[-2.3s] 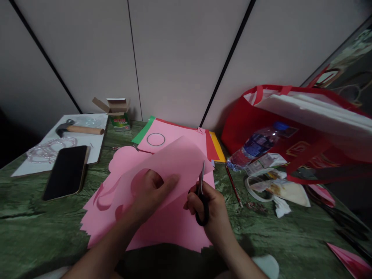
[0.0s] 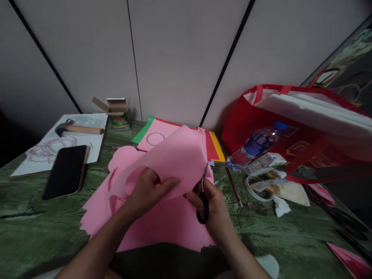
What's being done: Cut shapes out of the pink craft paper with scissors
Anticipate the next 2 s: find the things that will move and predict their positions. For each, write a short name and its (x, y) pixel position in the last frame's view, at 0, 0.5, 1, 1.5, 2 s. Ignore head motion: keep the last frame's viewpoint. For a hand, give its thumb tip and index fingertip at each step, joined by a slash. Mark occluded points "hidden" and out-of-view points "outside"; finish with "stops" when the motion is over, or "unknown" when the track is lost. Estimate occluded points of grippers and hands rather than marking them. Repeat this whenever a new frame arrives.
left hand: (175, 179)/(157, 189) (176, 179)/(162, 187) (175, 179)/(161, 187) (172, 173)/(167, 170) unknown

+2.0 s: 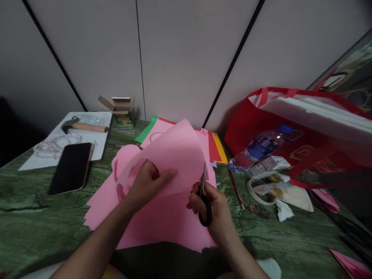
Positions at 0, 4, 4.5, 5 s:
right hand: (187, 195)/(194, 196) (184, 198)/(191, 200) (184, 198)/(191, 201) (191, 188)/(193, 199)

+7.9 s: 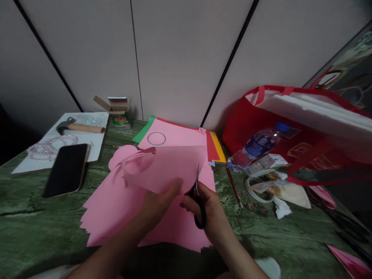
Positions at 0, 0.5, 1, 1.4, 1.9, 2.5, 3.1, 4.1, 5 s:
left hand: (178, 179)/(179, 179) (176, 180)/(176, 179) (177, 178)/(178, 181) (176, 177)/(176, 179) (178, 178)/(177, 186) (176, 178)/(176, 176) (175, 179)/(176, 184) (175, 179)/(174, 179) (173, 176)/(172, 171)

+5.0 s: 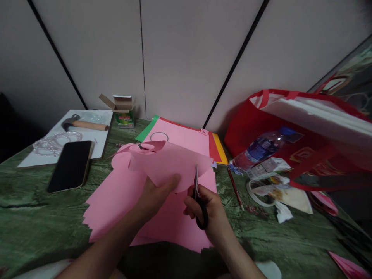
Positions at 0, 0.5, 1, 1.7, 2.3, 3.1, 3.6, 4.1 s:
left hand: (176, 175)/(176, 171) (176, 173)/(174, 168) (181, 176)/(180, 184) (185, 183)/(184, 173) (185, 183)/(186, 186) (182, 181)/(183, 180) (182, 181)/(183, 179) (180, 179)/(176, 170)

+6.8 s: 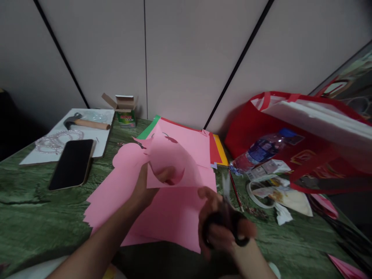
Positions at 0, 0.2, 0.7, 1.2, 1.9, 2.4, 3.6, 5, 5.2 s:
black-handled scissors: (227, 215) (204, 199) (196, 198) (195, 197) (197, 195) stops
pink paper sheet with cut-outs: hidden (171, 158) (170, 156) (177, 161) (185, 165) stops
right hand: (246, 226)/(199, 208) (213, 195)/(180, 179) (194, 201)/(182, 175) (194, 200)/(184, 183) (186, 197)/(187, 198) (184, 198)/(188, 196) stops

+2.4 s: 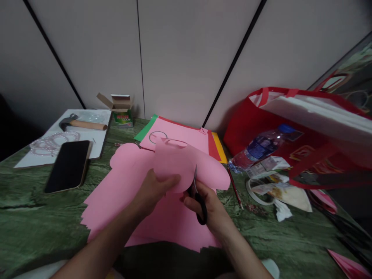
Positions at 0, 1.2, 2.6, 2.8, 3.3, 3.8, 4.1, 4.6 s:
left hand: (181, 177)/(179, 176) (182, 178)/(179, 180) (179, 175)/(173, 175) (180, 175)/(174, 175) (179, 173)/(175, 175) (179, 171)/(177, 177) stops

